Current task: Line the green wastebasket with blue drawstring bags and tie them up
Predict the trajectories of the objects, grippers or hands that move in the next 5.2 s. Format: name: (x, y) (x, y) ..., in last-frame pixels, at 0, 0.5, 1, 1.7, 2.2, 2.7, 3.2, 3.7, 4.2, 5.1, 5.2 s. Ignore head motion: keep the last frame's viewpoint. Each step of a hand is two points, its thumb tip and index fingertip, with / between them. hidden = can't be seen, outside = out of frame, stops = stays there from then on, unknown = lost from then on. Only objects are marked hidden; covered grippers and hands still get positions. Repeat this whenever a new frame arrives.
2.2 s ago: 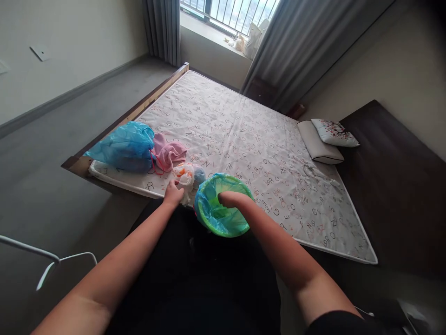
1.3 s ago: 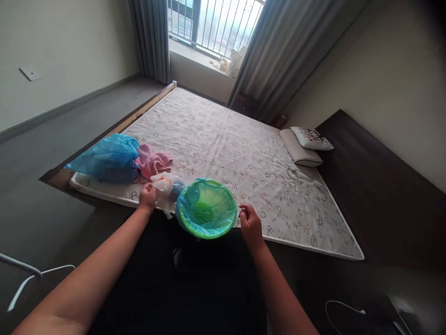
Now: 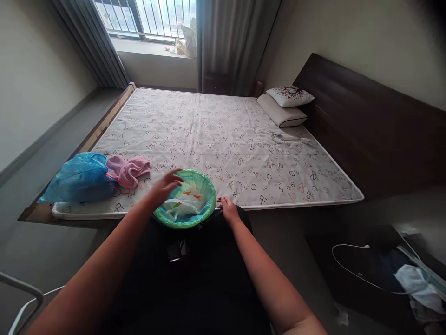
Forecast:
green plastic wastebasket: (185, 201) (185, 203) (177, 209) (159, 253) stops
small blue drawstring bag: (185, 197) (186, 198) (183, 201) (160, 199) (178, 208) (170, 224) (167, 242) (162, 246) (166, 239) (168, 235) (162, 234)
white and orange plastic trash bundle: (184, 203) (184, 203) (184, 203) (184, 203) (184, 203) (177, 213) hidden hidden hidden hidden hidden
right hand: (222, 198)/(219, 199) (207, 200)/(207, 201) (213, 197)/(216, 196) (191, 200)/(191, 194) (220, 179)/(224, 173) (196, 188)/(198, 171) (167, 210)/(168, 198) (167, 211)/(164, 199) (179, 201)/(180, 205) (191, 185)/(195, 184) (187, 187)/(191, 187)

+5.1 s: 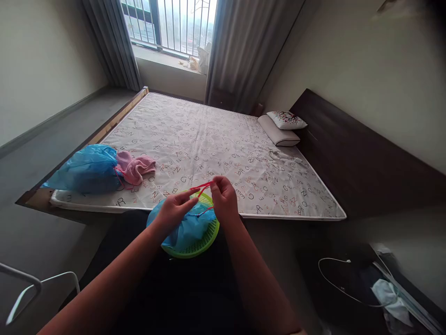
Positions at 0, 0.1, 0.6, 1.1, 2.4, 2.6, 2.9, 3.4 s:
left hand: (201, 200)/(201, 198) (209, 207)/(203, 205) (208, 208)/(205, 216) (193, 195)/(191, 200) (198, 215)/(206, 214) (199, 215)/(206, 213) (198, 217)/(206, 215) (176, 200)/(177, 209)
right hand: (210, 182)/(211, 183) (208, 183)/(208, 184) (226, 181)/(228, 181) (208, 217)/(205, 212) (199, 200)/(196, 197) (200, 200)/(199, 196) (205, 196)/(206, 194) (237, 185)/(235, 184)

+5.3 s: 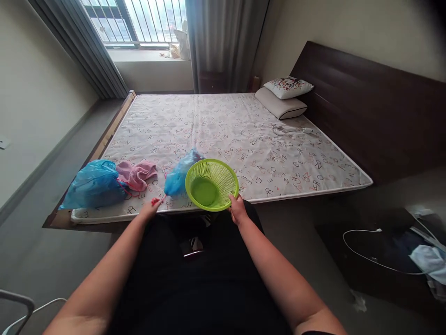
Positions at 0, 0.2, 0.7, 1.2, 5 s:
green plastic wastebasket: (211, 185) (213, 183) (196, 185) (196, 185) (208, 189)
small blue drawstring bag: (180, 175) (181, 173) (176, 176) (179, 177) (164, 184)
left hand: (166, 196)/(163, 201) (173, 212)/(171, 212) (173, 219)/(174, 219) (172, 213)/(173, 211) (192, 216)/(193, 195)
right hand: (228, 194)/(230, 192) (232, 191)/(233, 191) (229, 191)/(229, 193) (211, 210)/(211, 212) unknown

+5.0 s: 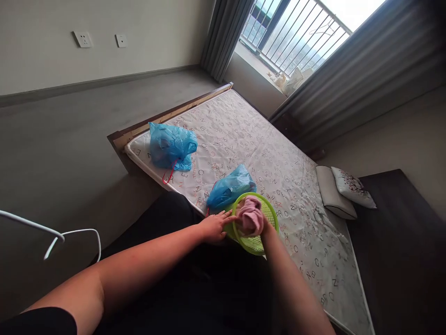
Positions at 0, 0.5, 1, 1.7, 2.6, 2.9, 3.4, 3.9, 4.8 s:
green plastic wastebasket: (254, 226) (247, 223) (266, 223) (289, 223) (292, 217) stops
small blue drawstring bag: (229, 189) (229, 189) (241, 194) hidden (261, 186) (261, 187) (263, 190) (263, 192) (266, 195)
pink towel: hidden (221, 149) (199, 162) stops
left hand: (223, 236)/(236, 218) (217, 233)/(230, 211) (218, 217)/(222, 206) unknown

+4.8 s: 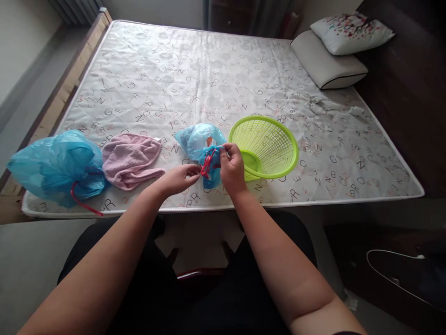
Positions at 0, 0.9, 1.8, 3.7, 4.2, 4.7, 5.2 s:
small blue drawstring bag: (203, 149) (206, 149) (203, 150) (191, 148) (194, 166) (197, 166) (199, 167)
left hand: (200, 180)/(202, 178) (192, 195)/(198, 185) (199, 156)/(198, 160) unknown
right hand: (220, 147)/(219, 151) (239, 144)/(233, 146) (197, 167)/(200, 157) (257, 139)/(251, 146) (206, 173)/(210, 179) (198, 174)/(198, 172) unknown

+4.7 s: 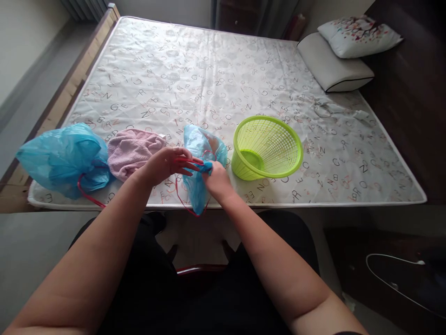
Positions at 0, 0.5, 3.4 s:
small blue drawstring bag: (203, 163) (204, 164) (207, 171)
left hand: (183, 147)/(188, 159) (186, 164)/(187, 160) (166, 146)/(169, 145)

